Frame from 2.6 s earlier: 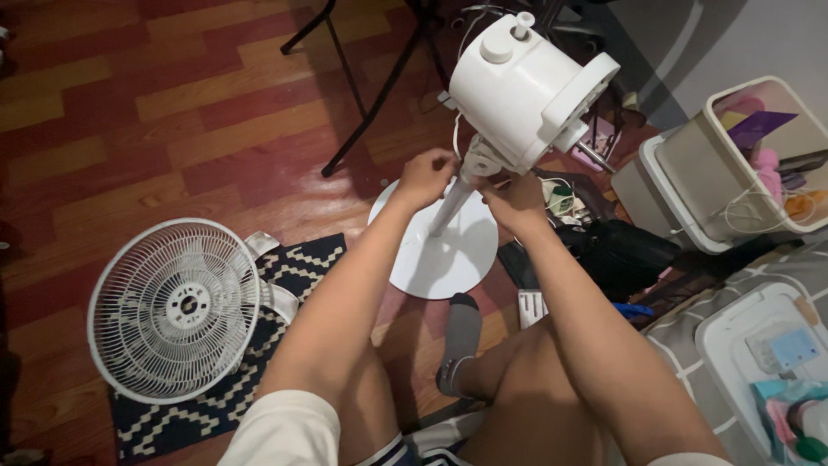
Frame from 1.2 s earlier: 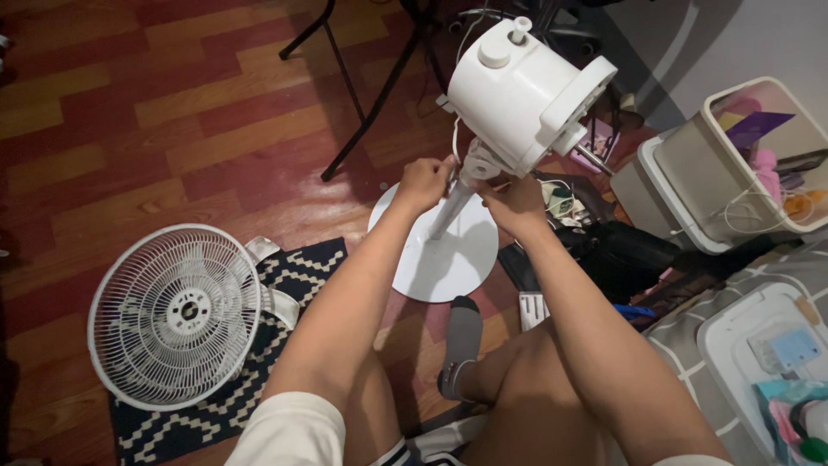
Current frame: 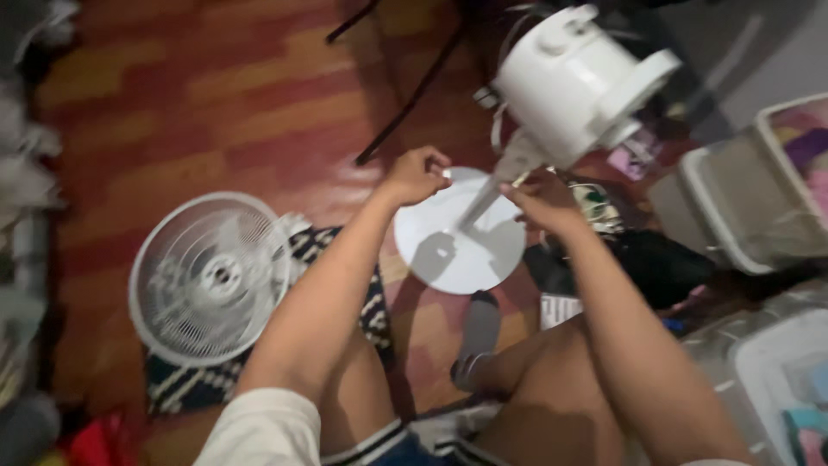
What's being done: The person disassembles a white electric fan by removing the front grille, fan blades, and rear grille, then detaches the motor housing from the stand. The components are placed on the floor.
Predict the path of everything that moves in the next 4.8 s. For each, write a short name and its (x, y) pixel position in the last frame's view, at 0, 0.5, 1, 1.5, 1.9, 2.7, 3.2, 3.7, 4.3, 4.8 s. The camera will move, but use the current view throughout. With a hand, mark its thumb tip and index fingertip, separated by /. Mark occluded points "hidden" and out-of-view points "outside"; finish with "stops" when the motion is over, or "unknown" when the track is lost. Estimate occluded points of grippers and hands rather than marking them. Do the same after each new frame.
white fan motor housing: (576, 91) (576, 91) (576, 91) (576, 91) (576, 91) (576, 91) (576, 91) (571, 93) (617, 56) (683, 61)
small white locking knob: (445, 173) (339, 200) (345, 244) (344, 241) hidden hidden hidden hidden hidden hidden
left hand: (451, 181)/(448, 167) (352, 202)/(338, 187) (274, 222)/(265, 200) (261, 220)/(253, 196) (263, 218)/(252, 194) (355, 161)/(346, 131) (482, 190)/(485, 162) (520, 193)/(507, 164) stops
right hand: (504, 189)/(522, 186) (338, 219)/(342, 200) (345, 240)/(345, 247) (346, 236)/(346, 235) (341, 243)/(329, 224) (448, 147)/(443, 115) (533, 195)/(546, 176) (521, 166)/(530, 141) (543, 138)/(562, 110) (586, 140)/(610, 117)

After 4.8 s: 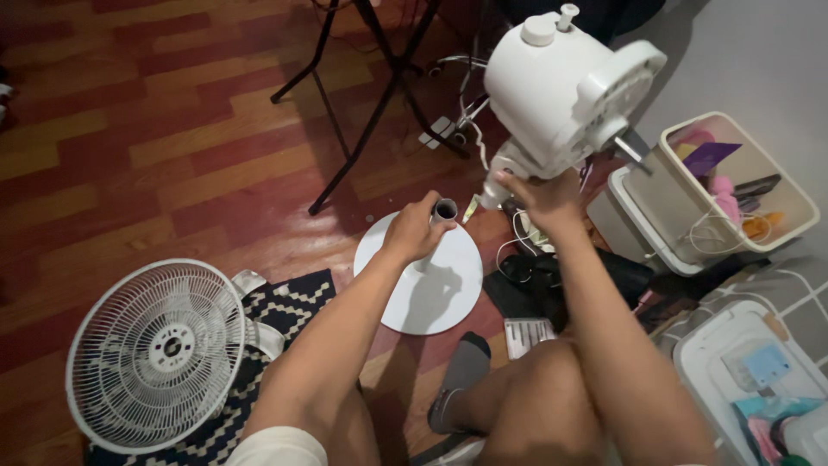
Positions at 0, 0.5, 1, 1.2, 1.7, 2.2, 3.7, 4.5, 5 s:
white fan motor housing: (563, 104) (537, 147) (509, 183) (496, 191) (487, 202) (489, 209) (487, 222) stops
white fan stand with round base: (420, 265) (416, 268) (413, 265) (413, 266) (413, 266) (413, 266) (413, 266) (390, 257) (368, 246)
left hand: (454, 224)/(440, 206) (442, 224)/(431, 207) (443, 231)/(428, 204) (449, 226)/(434, 196) (448, 215)/(442, 189) (446, 212)/(446, 182) (427, 238)/(424, 194) (344, 241)/(343, 221) (288, 257)/(275, 247)
right hand: (497, 177)/(515, 154) (506, 215)/(510, 205) (486, 227)/(485, 224) (483, 230)/(480, 233) (477, 234)/(477, 240) (480, 234)/(477, 239) (453, 243)/(447, 224) (399, 210)/(409, 215) (421, 181)/(422, 186)

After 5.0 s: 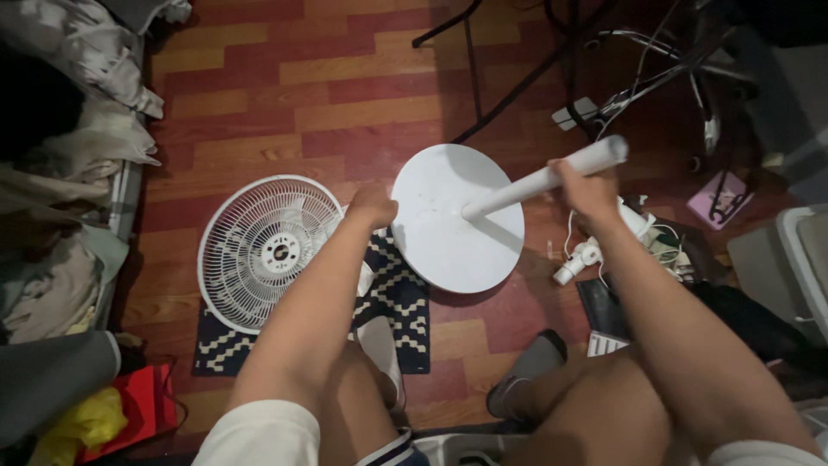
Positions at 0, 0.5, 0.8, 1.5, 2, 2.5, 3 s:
white fan stand with round base: (468, 214) (485, 222) (490, 217) (460, 219) (443, 218) (448, 218) (474, 224)
left hand: (394, 201)/(384, 188) (408, 233)/(401, 225) (408, 210)/(398, 209) (405, 191)/(393, 196) (433, 190)/(416, 190) (438, 185)/(418, 189) (471, 200)/(453, 208)
right hand: (556, 164)/(554, 170) (567, 162)/(567, 164) (604, 152)/(597, 158) (605, 178)/(584, 187) (577, 193)/(570, 213) (510, 178)/(518, 181) (453, 182)/(470, 177)

